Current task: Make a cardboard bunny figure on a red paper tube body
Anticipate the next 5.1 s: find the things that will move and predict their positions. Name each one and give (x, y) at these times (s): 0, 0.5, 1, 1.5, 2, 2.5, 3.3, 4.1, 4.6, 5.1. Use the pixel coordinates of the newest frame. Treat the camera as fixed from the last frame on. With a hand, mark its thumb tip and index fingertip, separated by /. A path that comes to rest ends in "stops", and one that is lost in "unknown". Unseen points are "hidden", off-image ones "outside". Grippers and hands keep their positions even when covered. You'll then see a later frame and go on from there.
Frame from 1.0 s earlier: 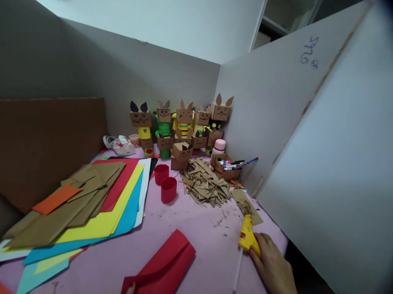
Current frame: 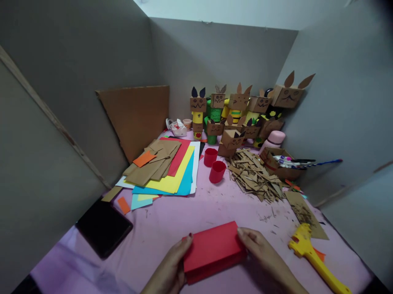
long red paper tube: (214, 252) (214, 254) (215, 248) (214, 248) (213, 247) (212, 242) (212, 244) (213, 237) (214, 243) (215, 242)
left hand: (194, 235)/(205, 233) (206, 254)/(213, 235) (207, 253)/(208, 237) (207, 254)/(204, 237) (198, 249)/(203, 230) (206, 246)/(194, 230) (198, 239)/(193, 225) (215, 257)/(221, 240) (186, 248)/(183, 223) (195, 233)/(188, 242)
right hand: (236, 230)/(233, 247) (231, 241)/(222, 248) (230, 251)/(221, 244) (227, 249)/(223, 244) (234, 245)/(222, 238) (219, 246)/(222, 236) (240, 244)/(229, 231) (233, 244)/(223, 234) (236, 243)/(223, 234) (239, 246)/(222, 238)

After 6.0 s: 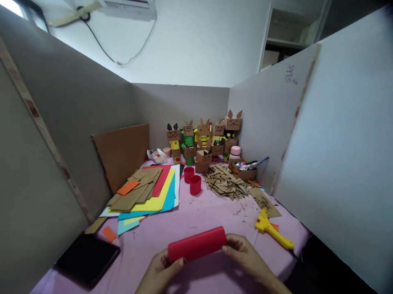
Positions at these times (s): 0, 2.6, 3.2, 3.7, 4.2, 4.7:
long red paper tube: (197, 246) (189, 224) (194, 221) (193, 222) stops
left hand: (186, 257)/(191, 252) (185, 225)/(186, 226) (188, 222)/(188, 225) (187, 221)/(186, 220) (185, 222)/(184, 219) (186, 223)/(183, 220)
right hand: (223, 247)/(215, 245) (205, 214)/(203, 219) (203, 220)/(198, 218) stops

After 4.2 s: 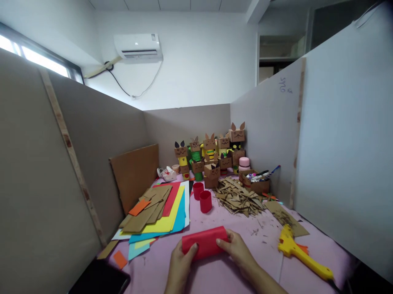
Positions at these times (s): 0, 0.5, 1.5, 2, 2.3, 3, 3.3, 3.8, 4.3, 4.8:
long red paper tube: (204, 243) (203, 244) (206, 240) (203, 239) (205, 241) (205, 251) (205, 250) (209, 250) (204, 243) (202, 243)
left hand: (197, 242)/(196, 238) (199, 242)/(195, 239) (198, 244)/(198, 239) (192, 242)/(197, 240) (195, 242)/(199, 246) (201, 247)/(202, 247) (201, 246)/(203, 246) (194, 243)/(198, 247) (191, 242)/(191, 238) (194, 241)/(189, 238)
right hand: (215, 240)/(215, 235) (215, 238)/(214, 238) (221, 231)/(216, 229) (222, 228)/(217, 234) (221, 232)/(217, 240) (212, 244)/(211, 248) (217, 240)/(215, 246) (222, 237)/(221, 240) (218, 236)/(216, 235) (217, 239)/(215, 235)

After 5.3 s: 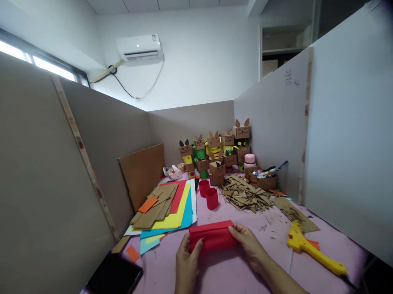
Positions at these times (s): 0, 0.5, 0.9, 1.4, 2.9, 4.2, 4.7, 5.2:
long red paper tube: (212, 237) (211, 237) (213, 236) (214, 239) (218, 244) (216, 237) (212, 230) (215, 232)
left hand: (203, 239)/(200, 233) (198, 235)/(202, 233) (196, 233)/(200, 232) (211, 245)/(213, 244) (216, 245)/(215, 239) (207, 241)/(207, 236) (204, 240)/(202, 233) (205, 241)/(208, 237)
right hand: (229, 226)/(223, 228) (228, 228)/(222, 230) (231, 223)/(222, 229) (225, 234)/(219, 236) (225, 240)/(217, 245) (234, 220)/(224, 226) (232, 223)/(231, 230) (232, 224)/(225, 229)

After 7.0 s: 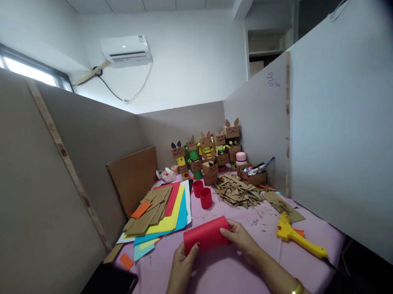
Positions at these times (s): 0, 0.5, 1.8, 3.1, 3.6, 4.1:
left hand: (199, 242)/(200, 236) (199, 243)/(202, 241) (199, 243)/(197, 237) (192, 238)/(189, 233) unknown
right hand: (220, 228)/(215, 228) (225, 220)/(221, 232) (218, 237)/(214, 232) (223, 228)/(220, 222) (296, 239)/(291, 223) (299, 235)/(293, 225)

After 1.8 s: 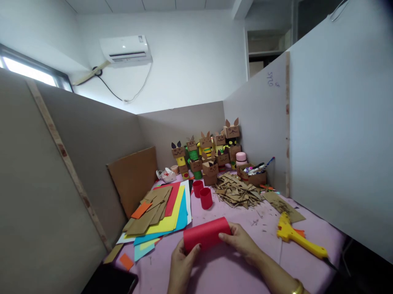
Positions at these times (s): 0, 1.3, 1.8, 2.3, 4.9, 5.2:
long red paper tube: (207, 235) (208, 230) (206, 232) (204, 234) (160, 212) (160, 212)
yellow hot glue gun: (294, 235) (294, 235) (293, 229) (293, 230) (261, 209) (261, 209)
cardboard bunny head with dark ears: (210, 168) (210, 168) (210, 168) (210, 168) (207, 165) (220, 188)
left hand: (200, 243)/(197, 237) (193, 238)/(189, 233) unknown
right hand: (219, 237)/(214, 232) (223, 227)/(221, 222) (297, 239)/(292, 223) (300, 234)/(294, 224) (207, 163)/(216, 158) (226, 187)/(236, 181)

